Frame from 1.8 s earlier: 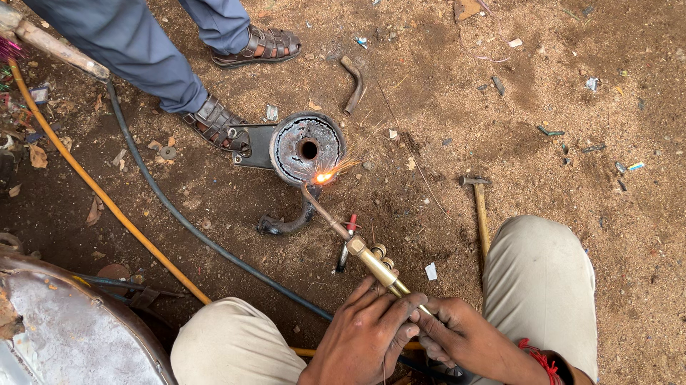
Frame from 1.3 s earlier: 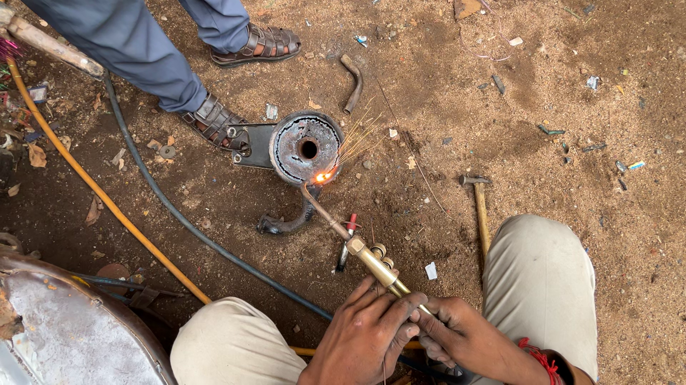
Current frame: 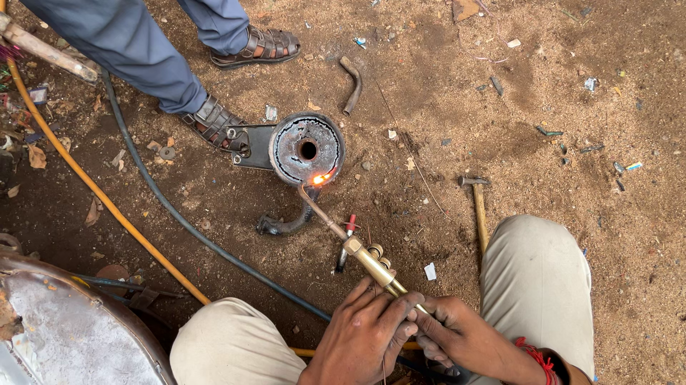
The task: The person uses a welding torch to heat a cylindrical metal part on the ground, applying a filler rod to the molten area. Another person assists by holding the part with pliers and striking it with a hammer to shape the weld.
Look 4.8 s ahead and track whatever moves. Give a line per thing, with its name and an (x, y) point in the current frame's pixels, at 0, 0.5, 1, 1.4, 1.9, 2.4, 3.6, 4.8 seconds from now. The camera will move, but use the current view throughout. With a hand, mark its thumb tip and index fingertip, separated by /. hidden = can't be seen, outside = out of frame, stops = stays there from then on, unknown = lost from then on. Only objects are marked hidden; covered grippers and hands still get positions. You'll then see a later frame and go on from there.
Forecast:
brass gas welding torch: (359, 252) (359, 253) (376, 276) (396, 255) (387, 253) stops
thin filler rod: (377, 303) (377, 304) (344, 338) (357, 319) (369, 302) stops
left hand: (411, 326)/(414, 296) (412, 326)/(415, 296) (354, 345)/(377, 338) (365, 301)/(370, 312) (389, 315)/(386, 308) (398, 328)/(403, 309) stops
right hand: (412, 317)/(414, 337) (412, 317)/(411, 336) (423, 340)/(433, 335) (409, 323)/(403, 340) (405, 320)/(392, 346) (409, 322)/(402, 344) (409, 320)/(400, 336) (406, 321)/(400, 342)

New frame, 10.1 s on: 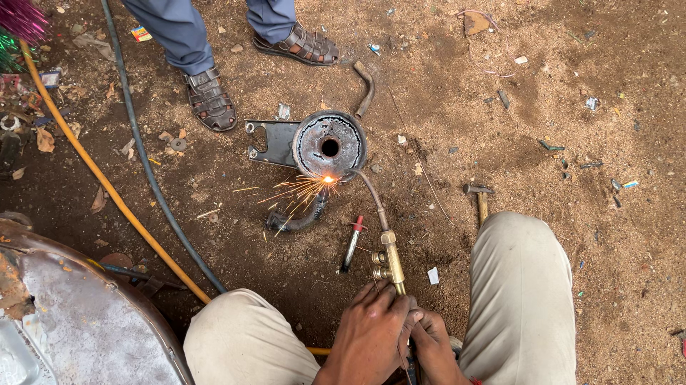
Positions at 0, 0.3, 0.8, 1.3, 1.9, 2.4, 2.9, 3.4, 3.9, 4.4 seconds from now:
brass gas welding torch: (389, 246) (389, 248) (388, 246) (421, 246) (449, 204) (419, 215) (413, 218) (408, 216) stops
thin filler rod: (377, 293) (378, 294) (378, 292) (356, 287) (322, 280) (301, 257) (362, 276) (374, 295) stops
left hand: (407, 319)/(406, 308) (413, 318)/(407, 301) (410, 316)/(406, 307) (391, 297)/(399, 287) (335, 282)/(352, 256) (314, 246)/(321, 214) (404, 296)/(397, 254) (413, 300)/(397, 254) stops
right hand: (410, 313)/(399, 330) (408, 316)/(401, 331) (410, 312)/(400, 335) (424, 310)/(417, 324) (430, 234)/(441, 222) (402, 235)/(419, 238) (400, 241)/(412, 241) (395, 237)/(407, 246) (400, 237)/(416, 222) (398, 233)/(416, 220)

